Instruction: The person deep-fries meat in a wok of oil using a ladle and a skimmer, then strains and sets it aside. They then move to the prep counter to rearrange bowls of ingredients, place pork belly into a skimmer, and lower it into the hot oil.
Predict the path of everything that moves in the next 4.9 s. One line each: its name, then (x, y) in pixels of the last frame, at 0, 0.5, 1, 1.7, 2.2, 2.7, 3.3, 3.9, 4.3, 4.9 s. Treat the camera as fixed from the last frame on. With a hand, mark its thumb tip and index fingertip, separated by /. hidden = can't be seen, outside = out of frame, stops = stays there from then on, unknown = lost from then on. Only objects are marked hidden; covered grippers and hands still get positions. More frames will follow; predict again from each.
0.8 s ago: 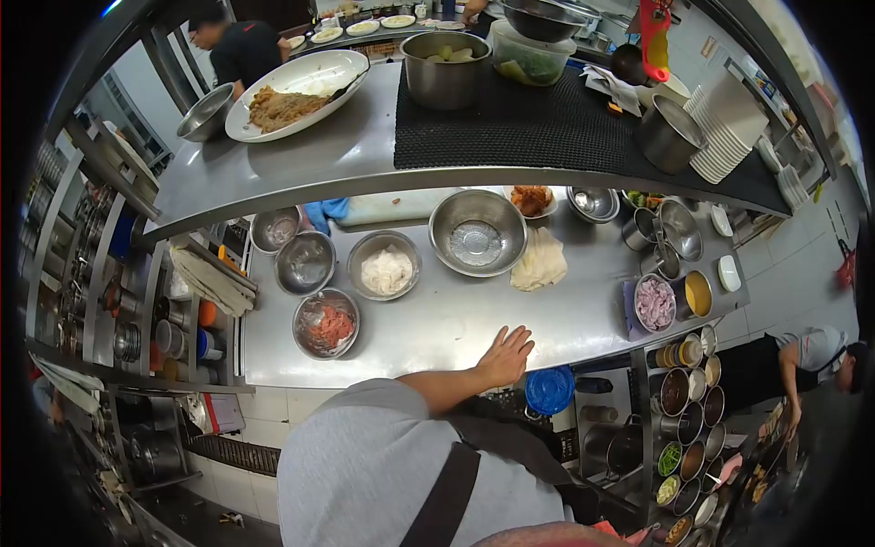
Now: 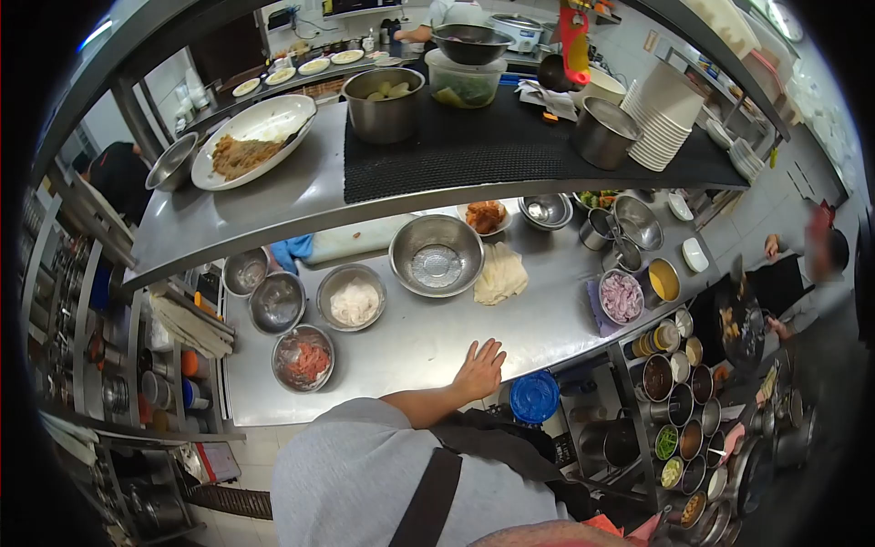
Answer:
right hand: (548, 471)/(551, 470) (543, 478)/(547, 477) (545, 482)/(549, 482) (540, 493)/(543, 494) (538, 498)/(541, 498) (542, 499)/(546, 500) (541, 502)/(543, 502) (648, 487)/(639, 492) outside outside

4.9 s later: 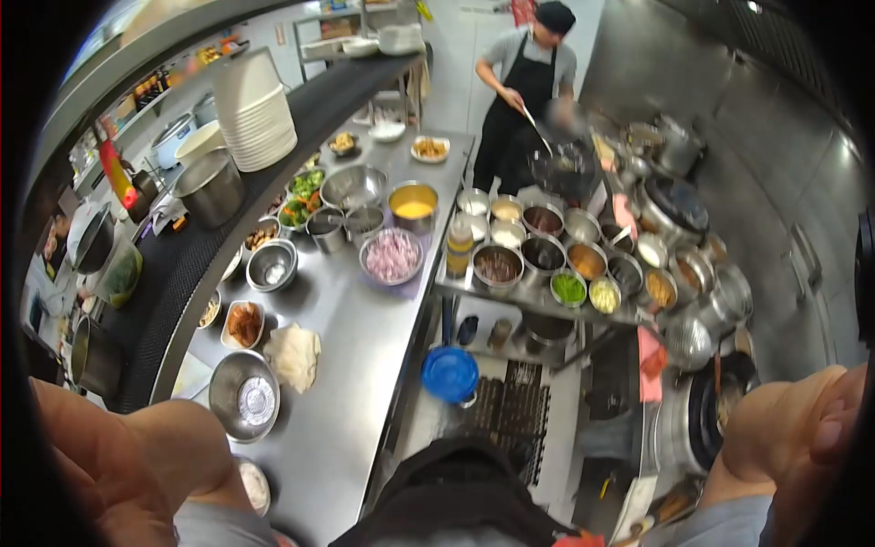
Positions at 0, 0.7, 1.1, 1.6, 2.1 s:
left hand: (250, 504)/(274, 513) (443, 376)/(442, 357) (511, 377)/(512, 360) (581, 419)/(575, 425) (551, 399)/(540, 405)
right hand: outside/(702, 506) (653, 431)/(653, 427) (574, 501)/(576, 501) (602, 431)/(601, 429) (613, 430)/(614, 427)

